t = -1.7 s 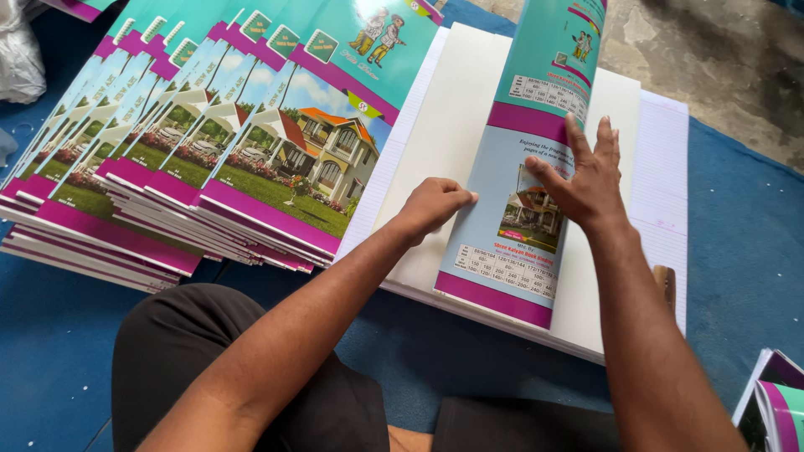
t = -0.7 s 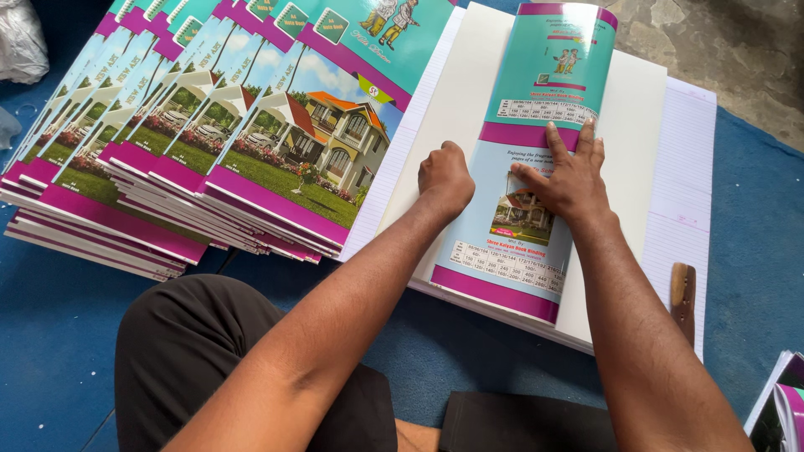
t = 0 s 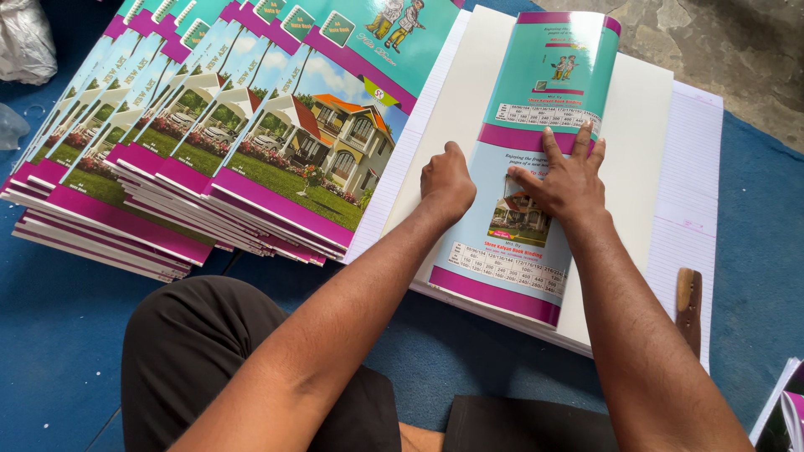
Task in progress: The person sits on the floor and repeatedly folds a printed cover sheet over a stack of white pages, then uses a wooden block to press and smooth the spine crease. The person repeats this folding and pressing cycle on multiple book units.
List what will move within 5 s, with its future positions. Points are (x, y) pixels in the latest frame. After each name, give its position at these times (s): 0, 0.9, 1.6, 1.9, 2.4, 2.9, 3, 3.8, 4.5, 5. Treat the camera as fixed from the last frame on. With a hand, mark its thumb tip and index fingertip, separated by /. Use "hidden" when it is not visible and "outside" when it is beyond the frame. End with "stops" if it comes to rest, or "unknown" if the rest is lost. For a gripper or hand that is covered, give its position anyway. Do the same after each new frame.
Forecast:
brown wooden block: (688, 314) (688, 314) (688, 314) (688, 314) (688, 314) (703, 304) (696, 294) (602, 197) (611, 122) (622, 79)
left hand: (456, 179)/(451, 161) (481, 225)/(494, 179) (482, 220)/(493, 171) (484, 226)/(496, 172) (477, 224)/(503, 165) (486, 223)/(504, 170) (486, 224)/(504, 169) (488, 217)/(500, 170) (488, 214)/(503, 163) (496, 201)/(502, 162)
right hand: (506, 175)/(548, 130) (508, 175)/(537, 140) (538, 178)/(552, 144) (599, 198)/(607, 181) (664, 281)/(699, 272) (661, 293)/(678, 282) (656, 283)/(668, 272) (575, 205)/(570, 178) (593, 141)/(594, 114) (606, 102)/(612, 80)

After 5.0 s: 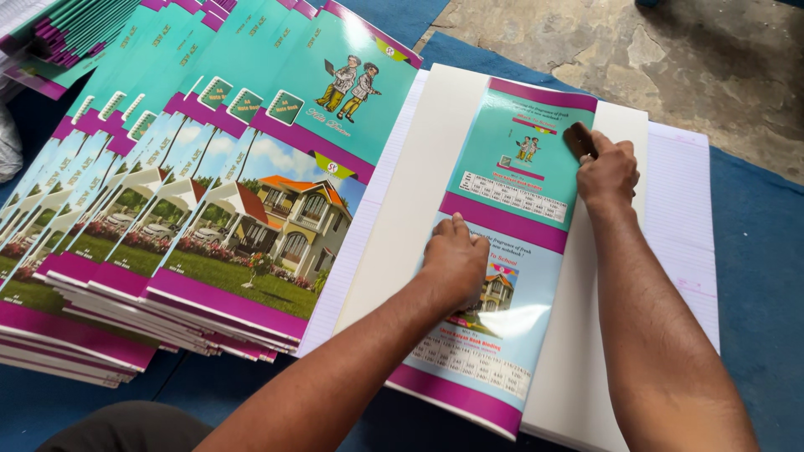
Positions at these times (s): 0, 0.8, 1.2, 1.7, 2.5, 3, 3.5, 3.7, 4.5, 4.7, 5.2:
teal and magenta printed cover sheet: (502, 232) (501, 231) (502, 228) (500, 230) (499, 229) (499, 232) (500, 239) (500, 241) (497, 232) (495, 234) (499, 249)
brown wooden block: (588, 151) (596, 116) (592, 138) (576, 173) (554, 251) (539, 311) (528, 377) (525, 399) (616, 357) (676, 359) (686, 359)
left hand: (468, 282)/(473, 236) (464, 285)/(468, 233) (465, 281)/(472, 232) (454, 296)/(473, 234) (460, 297)/(474, 229) (461, 294)/(473, 228) (460, 292)/(473, 227) (458, 291)/(471, 228) (457, 285)/(468, 229) (463, 281)/(463, 261) (543, 358)/(510, 287)
right hand: (586, 158)/(591, 133) (593, 129)/(594, 108) (587, 147)/(598, 122) (571, 181)/(579, 155) (552, 260)/(550, 229) (547, 325)/(529, 292) (539, 387)/(513, 357) (540, 409)/(507, 380) (627, 371)/(621, 333) (683, 371)/(694, 336) (643, 357)/(670, 331)

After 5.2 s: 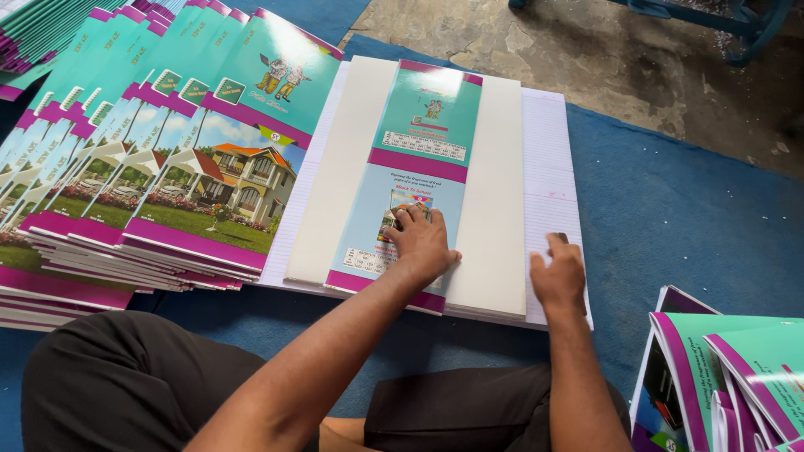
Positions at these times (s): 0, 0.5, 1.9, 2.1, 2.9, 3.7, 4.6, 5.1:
teal and magenta printed cover sheet: (416, 176) (392, 162) (280, 126) (258, 138) (254, 141) (246, 141) stops
brown wooden block: (560, 247) (541, 268) stops
left hand: (458, 257)/(430, 210) (418, 224)/(408, 196) (219, 142)/(210, 130) (192, 155)/(190, 131) (202, 194)/(180, 156) (298, 192)/(300, 185) (305, 204)/(302, 193) (304, 196)/(302, 191)
right hand: (533, 252)/(549, 232) (505, 256)/(528, 245) (505, 259)/(528, 247) (507, 258)/(529, 246) (502, 257)/(534, 247) (522, 246)/(536, 235) (527, 239)/(535, 226) (528, 242)/(527, 223)

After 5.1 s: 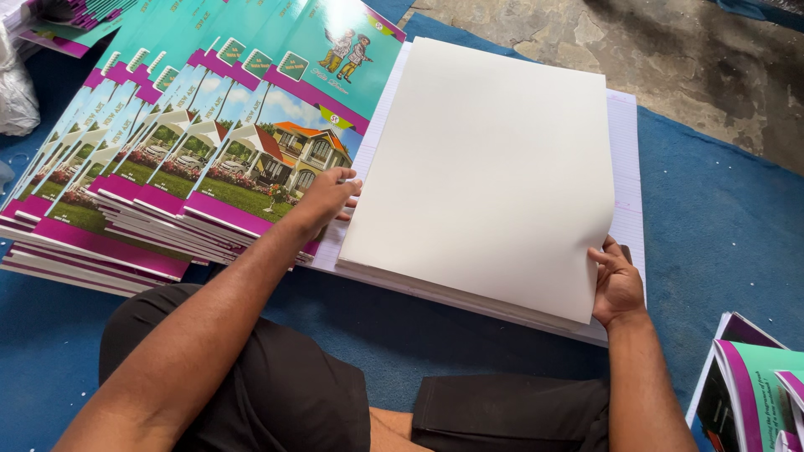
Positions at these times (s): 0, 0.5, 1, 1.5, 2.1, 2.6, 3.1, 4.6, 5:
teal and magenta printed cover sheet: (487, 176) (486, 176) (480, 179) (477, 177) (479, 171) (501, 178) (540, 195) (514, 148) (496, 149)
left hand: (359, 181)/(354, 176) (359, 180)/(355, 175) (369, 229)/(368, 227) (367, 228)/(364, 228) (368, 223)/(366, 214) (380, 212)/(381, 206) (415, 218)/(410, 207) (443, 169)/(444, 196) (446, 183)/(442, 194)
right hand: (591, 249)/(588, 229) (593, 252)/(581, 234) (583, 257)/(579, 242) (569, 279)/(571, 278) (580, 265)/(588, 248) (622, 253)/(616, 246) (667, 242)/(656, 218) (458, 238)/(470, 200) (448, 229)/(454, 202)

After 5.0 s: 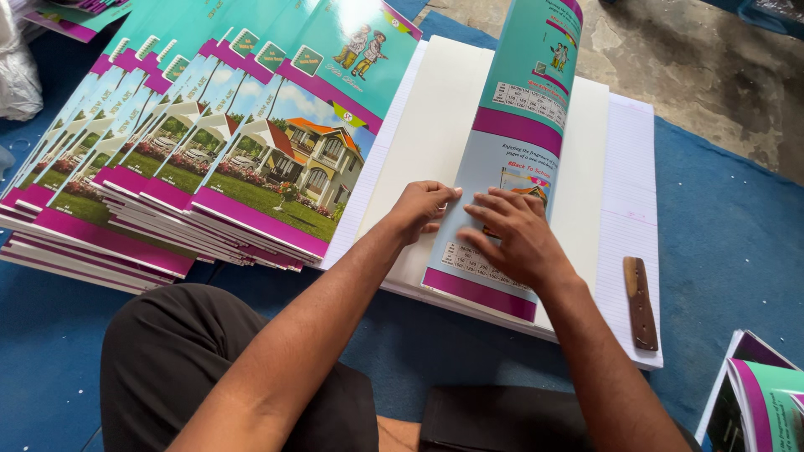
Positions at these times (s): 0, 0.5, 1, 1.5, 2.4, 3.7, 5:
teal and magenta printed cover sheet: (513, 157) (501, 155) (498, 165) (497, 171) (499, 176) (504, 171) (505, 169)
brown wooden block: (641, 304) (641, 304) (641, 304) (641, 304) (641, 304) hidden (616, 224)
left hand: (461, 190)/(456, 202) (452, 193)/(450, 203) (446, 194)/(419, 171) (430, 188)/(420, 170) (461, 197)/(464, 193) (474, 239)/(474, 179) (477, 240)/(476, 179)
right hand: (463, 240)/(469, 211) (509, 159)/(544, 120) (494, 166)/(531, 130) (488, 172)/(525, 135) (484, 178)/(521, 142) (568, 190)/(574, 180) (610, 239)/(612, 228)

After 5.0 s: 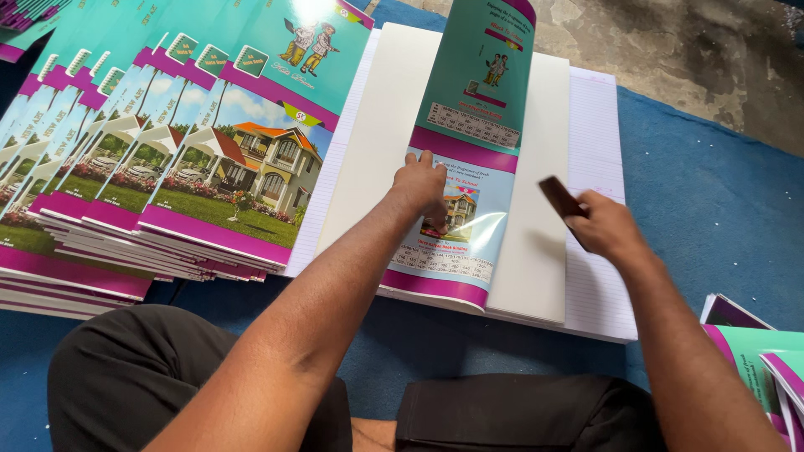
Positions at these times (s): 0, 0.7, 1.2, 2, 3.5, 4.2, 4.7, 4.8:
brown wooden block: (569, 211) (502, 177) (507, 120) (521, 60) (509, 128) (497, 216) (495, 280) (494, 288)
left hand: (440, 236)/(436, 173) (438, 236)/(434, 172) (437, 234)/(436, 169) (436, 228)/(436, 164) (437, 228)/(433, 155) stops
right hand: (572, 223)/(575, 211) (511, 195)/(503, 167) (521, 144)/(517, 120) (528, 88)/(538, 65) (510, 152)/(510, 129) (501, 228)/(488, 207) (504, 286)/(478, 263) (500, 295)/(476, 272)

